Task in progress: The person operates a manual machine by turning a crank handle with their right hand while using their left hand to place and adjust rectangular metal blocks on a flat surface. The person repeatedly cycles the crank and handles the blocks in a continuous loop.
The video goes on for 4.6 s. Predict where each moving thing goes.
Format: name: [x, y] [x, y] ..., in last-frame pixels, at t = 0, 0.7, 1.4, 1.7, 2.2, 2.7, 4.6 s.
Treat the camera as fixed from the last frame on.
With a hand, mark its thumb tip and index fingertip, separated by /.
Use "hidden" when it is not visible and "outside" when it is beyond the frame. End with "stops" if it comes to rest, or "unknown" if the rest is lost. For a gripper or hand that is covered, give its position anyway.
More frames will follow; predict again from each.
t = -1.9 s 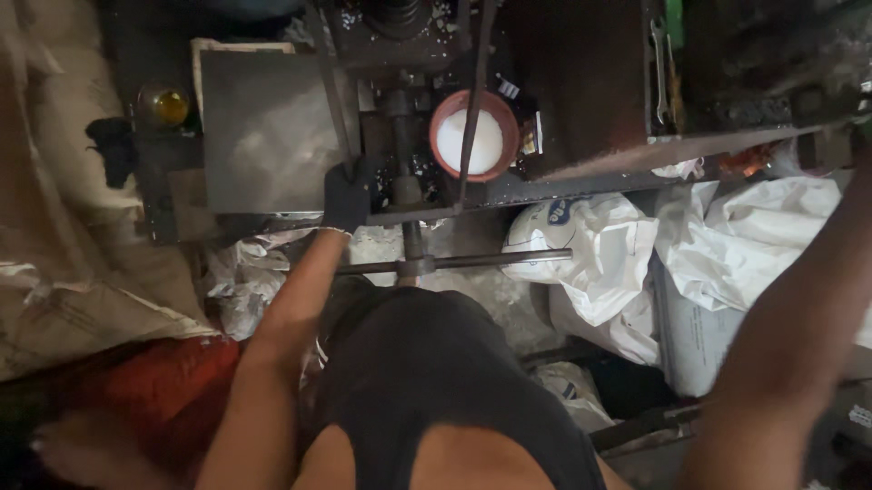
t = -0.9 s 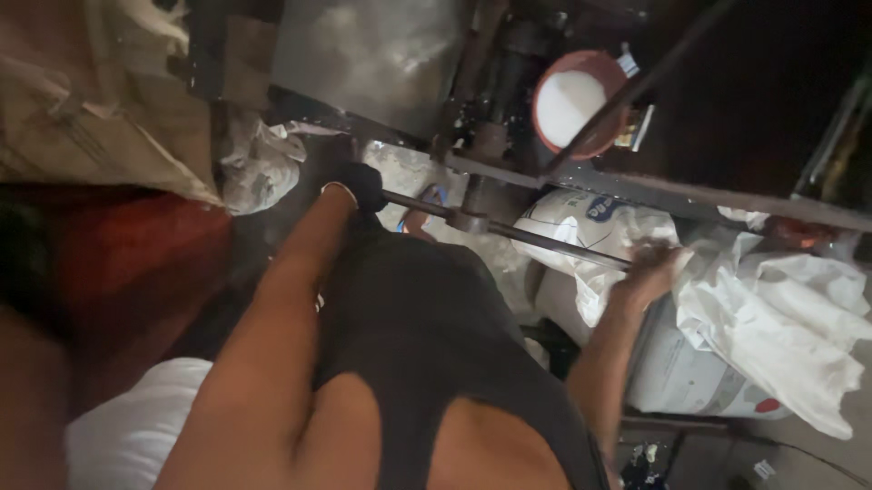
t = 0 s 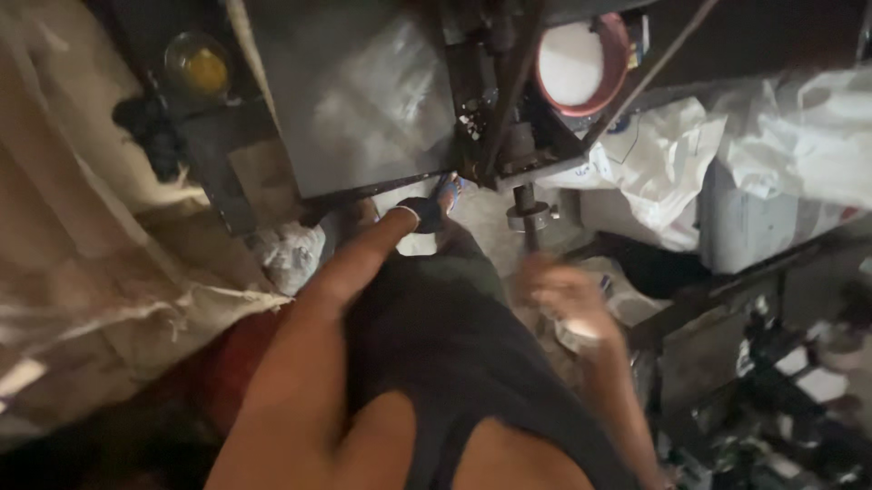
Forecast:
metal crank handle bar: [530, 234] [551, 240] stops
metal mold block with pins: hidden hidden hidden hidden [316, 108] [314, 132] hidden
rectangular metal mold block: hidden hidden hidden hidden [336, 121] [336, 139] hidden
left hand: [448, 212]/[435, 207] [365, 143]/[369, 145] [409, 23]/[396, 8] [395, 21]/outside [337, 142]/[290, 112] [283, 178]/[290, 172] [325, 79]/[318, 35]
right hand: [540, 295]/[538, 298] [390, 215]/[390, 212] [498, 33]/[489, 29] [482, 34]/[490, 9] [484, 153]/[477, 143] [364, 168]/[354, 125] [493, 147]/[497, 144]

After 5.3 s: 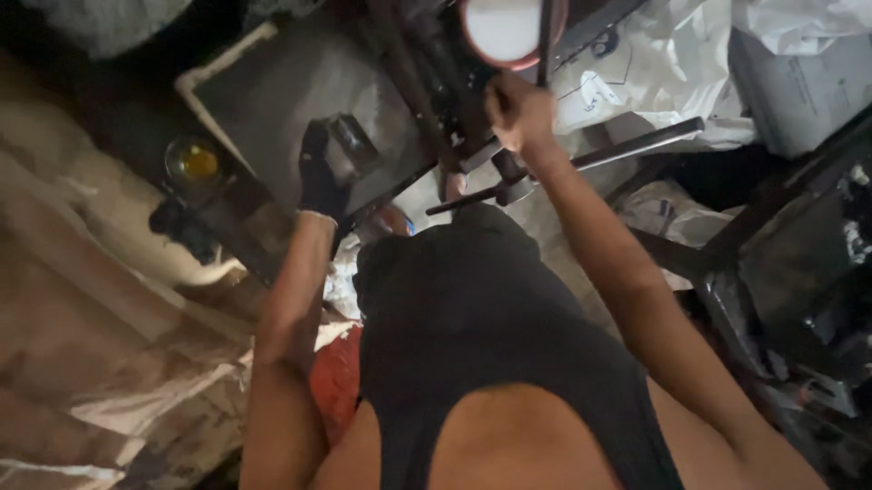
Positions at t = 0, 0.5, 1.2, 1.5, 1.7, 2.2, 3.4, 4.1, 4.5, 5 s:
metal mold block with pins: [343, 150] [341, 128] [361, 128] [294, 155] [291, 141] [303, 134] [282, 160] [285, 157] [287, 140] [287, 140]
rectangular metal mold block: [360, 137] [365, 117] [370, 129] [321, 150] [314, 147] [320, 140] [286, 179] [304, 178] [318, 164] [335, 145]
left hand: [348, 146]/[302, 105] [370, 162]/[329, 88] [371, 157]/[352, 100] [310, 160]/[266, 115] [280, 128]/[268, 115] [289, 129]/[280, 128] [300, 183]/[248, 175] [300, 186]/[261, 189] [378, 162]/[365, 143] [361, 26]/[346, 21]
right hand: [491, 91]/[493, 86] [501, 83]/[500, 71] [493, 91]/[493, 78] [429, 162]/[425, 150] [361, 163]/[361, 158] [344, 143]/[344, 144] [307, 131]/[247, 135] [303, 168]/[256, 163] [455, 90]/[469, 103] [455, 61]/[466, 66]

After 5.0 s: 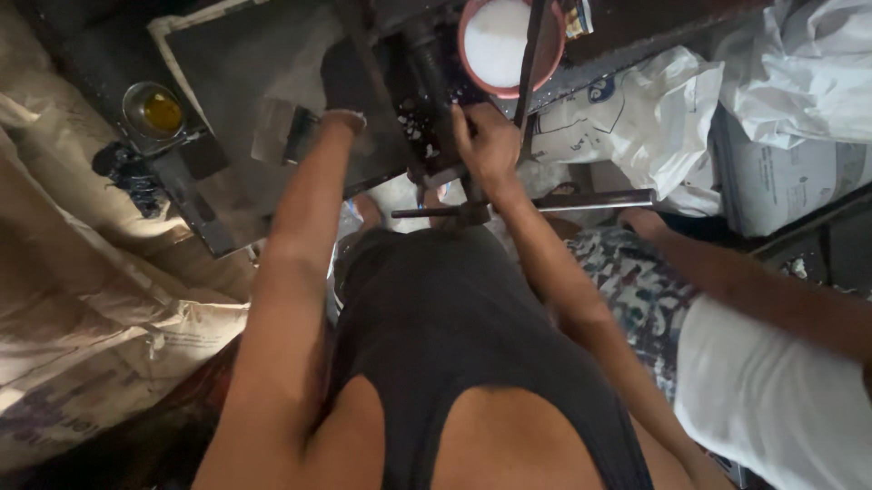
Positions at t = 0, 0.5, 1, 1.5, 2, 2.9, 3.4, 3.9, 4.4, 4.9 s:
metal crank handle bar: [531, 206] [531, 206] [531, 206] [531, 206] [531, 206] [531, 206] [531, 206] [523, 188] [540, 184] [537, 167]
metal mold block with pins: [277, 132] [277, 132] [307, 113] [337, 95] [368, 76] hidden hidden hidden hidden hidden
rectangular metal mold block: [323, 151] [346, 137] [363, 120] [379, 103] [395, 86] hidden hidden hidden hidden hidden
left hand: [372, 48]/[359, 40] [334, 176]/[318, 155] [406, 197]/[401, 195] [320, 210]/[286, 186] [385, 115]/[358, 64] [385, 34]/outside [388, 18]/[394, 10] [374, 145]/[370, 142] [432, 164]/[436, 156] [453, 198]/[431, 196]
right hand: [454, 107]/[462, 112] [363, 169]/[361, 128] [422, 182]/[422, 176] [439, 204]/[436, 198] [522, 110]/[524, 116] [499, 78]/[504, 94] [517, 77]/[520, 90] [544, 179]/[557, 176] [471, 215]/[465, 187] [734, 79]/[704, 95]

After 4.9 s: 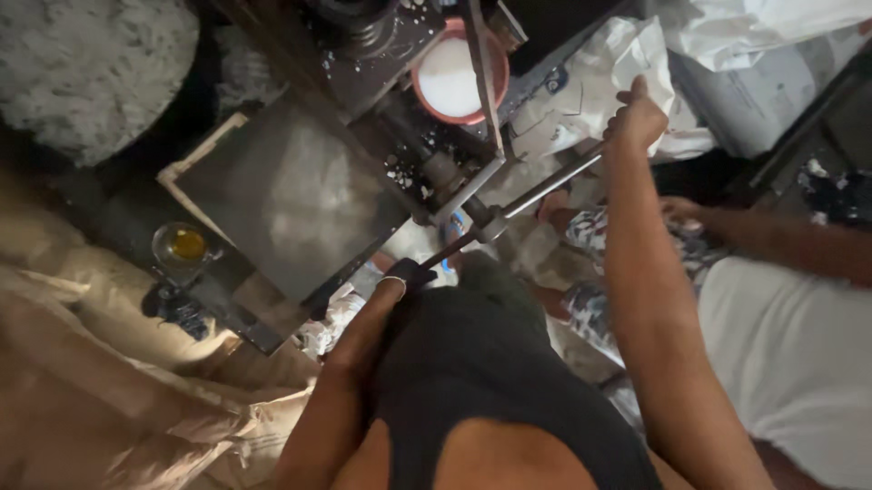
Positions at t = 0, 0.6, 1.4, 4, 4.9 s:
metal crank handle bar: [511, 211] [493, 203] [509, 185] [489, 188] [547, 189]
left hand: [440, 276]/[421, 278] [391, 235]/[385, 220] [380, 152]/[388, 160] [413, 268]/[398, 275] [433, 251]/[419, 254]
right hand: [654, 85]/[634, 107] [583, 70]/[594, 86] outside unknown

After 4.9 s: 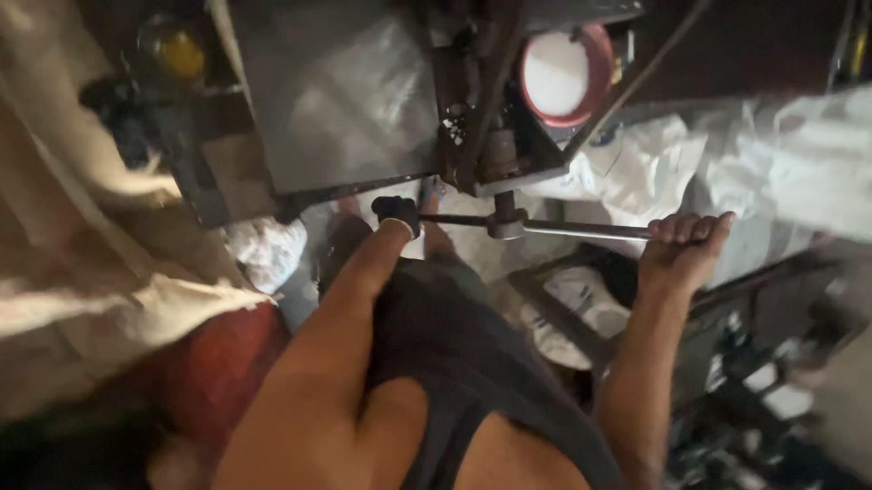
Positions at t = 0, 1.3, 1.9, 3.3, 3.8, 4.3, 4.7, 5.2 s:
metal crank handle bar: [538, 227] [527, 245] stops
metal mold block with pins: hidden hidden hidden [376, 112] [323, 127] [323, 127] [323, 127] [325, 136]
rectangular metal mold block: hidden hidden hidden [376, 124] [359, 139] [342, 164] hidden hidden
left hand: [427, 226]/[409, 221] [426, 94]/[421, 71] [422, 84]/[404, 49] [387, 136]/[343, 102] [288, 163]/[296, 159] [337, 204]/[322, 169] [384, 109]/[375, 86] [401, 67]/[393, 59]
right hand: [727, 222]/[691, 244] [550, 59]/[543, 51] [536, 66]/[535, 56] [562, 102]/[566, 95] [337, 168]/[393, 110] [323, 194]/[360, 126] [490, 167]/[495, 161] [498, 159]/[502, 152]

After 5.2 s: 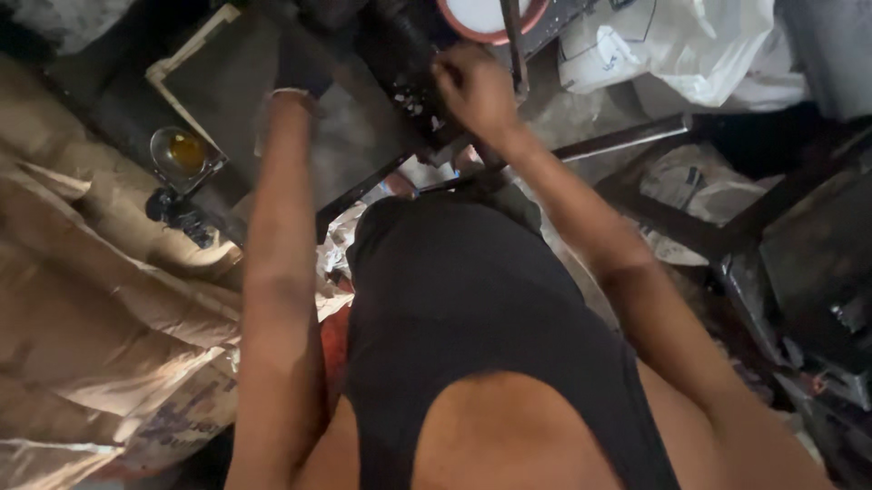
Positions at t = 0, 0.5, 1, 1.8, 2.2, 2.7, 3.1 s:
metal mold block with pins: [257, 132] [264, 139] [269, 124] [331, 101] [338, 111] [313, 120] [228, 149]
rectangular metal mold block: hidden hidden [294, 140] [345, 103] [349, 109] [326, 118] [267, 145]
left hand: [332, 25]/[325, 21] [310, 172]/[239, 100] [291, 129]/[266, 99] [352, 124]/[309, 68] [351, 111]/[320, 68] [332, 122]/[301, 71] [265, 163]/[222, 103]

